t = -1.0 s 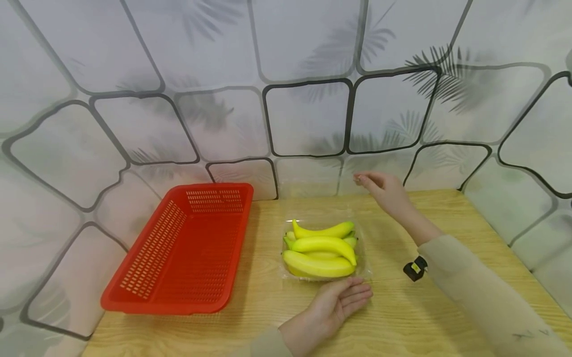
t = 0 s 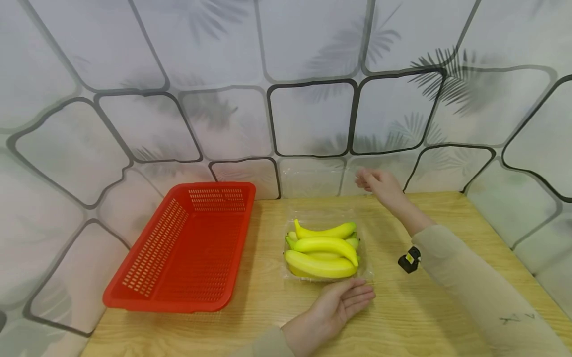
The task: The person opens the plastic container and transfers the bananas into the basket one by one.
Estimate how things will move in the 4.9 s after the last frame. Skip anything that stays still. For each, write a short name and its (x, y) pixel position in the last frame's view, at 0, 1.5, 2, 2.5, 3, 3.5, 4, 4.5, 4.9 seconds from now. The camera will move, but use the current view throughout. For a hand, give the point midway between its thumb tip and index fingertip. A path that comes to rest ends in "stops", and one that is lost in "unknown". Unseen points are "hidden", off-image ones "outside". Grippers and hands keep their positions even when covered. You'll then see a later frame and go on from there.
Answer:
left hand: (361, 279) (361, 280) (361, 280) (361, 279) (361, 280) (360, 281) (357, 282) (357, 274) (357, 262)
right hand: (359, 172) (366, 212) (363, 231) (363, 242) (363, 249) stops

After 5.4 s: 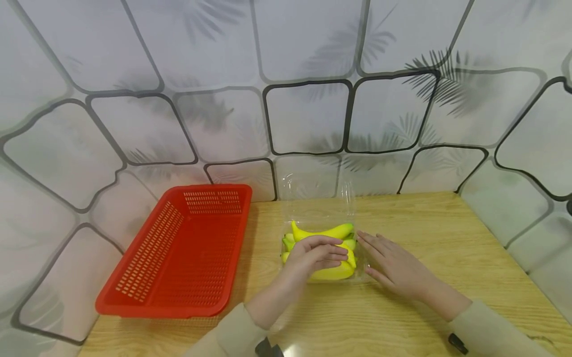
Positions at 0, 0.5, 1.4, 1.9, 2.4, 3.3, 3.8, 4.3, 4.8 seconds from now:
yellow banana: (326, 246) (326, 246) (324, 246) (324, 246) (325, 245) (326, 235) (327, 227) (313, 219) (280, 205)
left hand: (338, 244) (314, 229) (310, 236) (312, 242) (311, 243) (310, 232) (307, 225) (289, 218) (258, 203)

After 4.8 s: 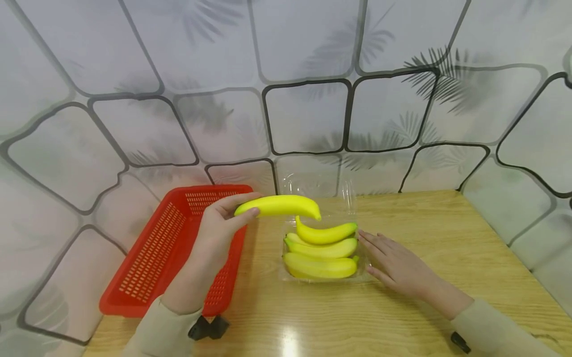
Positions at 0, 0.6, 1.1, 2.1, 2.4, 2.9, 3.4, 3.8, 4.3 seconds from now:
yellow banana: (280, 204) (244, 191) (222, 194) (211, 218) (213, 226) (212, 231) (210, 233) (202, 242) (202, 242)
left hand: (259, 203) (225, 191) (204, 194) (196, 211) (200, 215) (198, 216) (187, 212) (181, 207) (187, 196)

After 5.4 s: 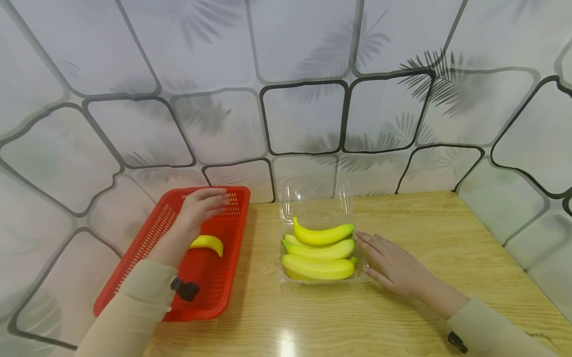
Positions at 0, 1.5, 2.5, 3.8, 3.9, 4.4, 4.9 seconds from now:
left hand: (226, 193) (268, 202) (287, 204) (292, 214) (293, 214) (297, 218) (299, 224)

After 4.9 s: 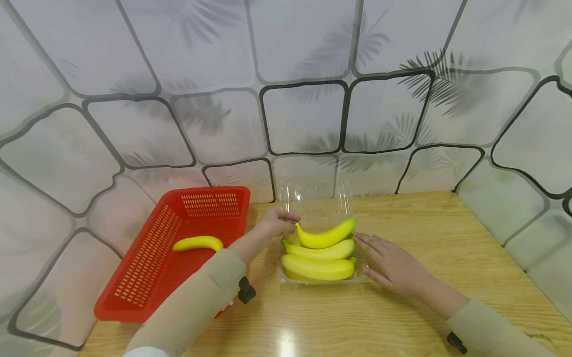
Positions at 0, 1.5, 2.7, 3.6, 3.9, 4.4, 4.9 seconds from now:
yellow banana with green tip: (324, 239) (320, 238) (318, 238) (312, 226) (303, 220) (284, 214) (265, 209)
left hand: (299, 224) (297, 216) (297, 212) (287, 200) (277, 195) (258, 190) (241, 185)

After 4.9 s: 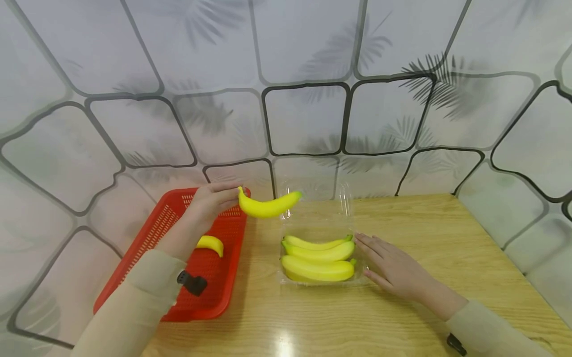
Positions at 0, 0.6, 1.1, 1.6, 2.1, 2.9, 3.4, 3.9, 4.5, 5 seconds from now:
yellow banana with green tip: (266, 209) (247, 207) (225, 208) (208, 210) (200, 220) hidden hidden (197, 230) (205, 227) (205, 227)
left hand: (242, 185) (221, 187) (200, 192) (183, 195) (177, 206) unknown

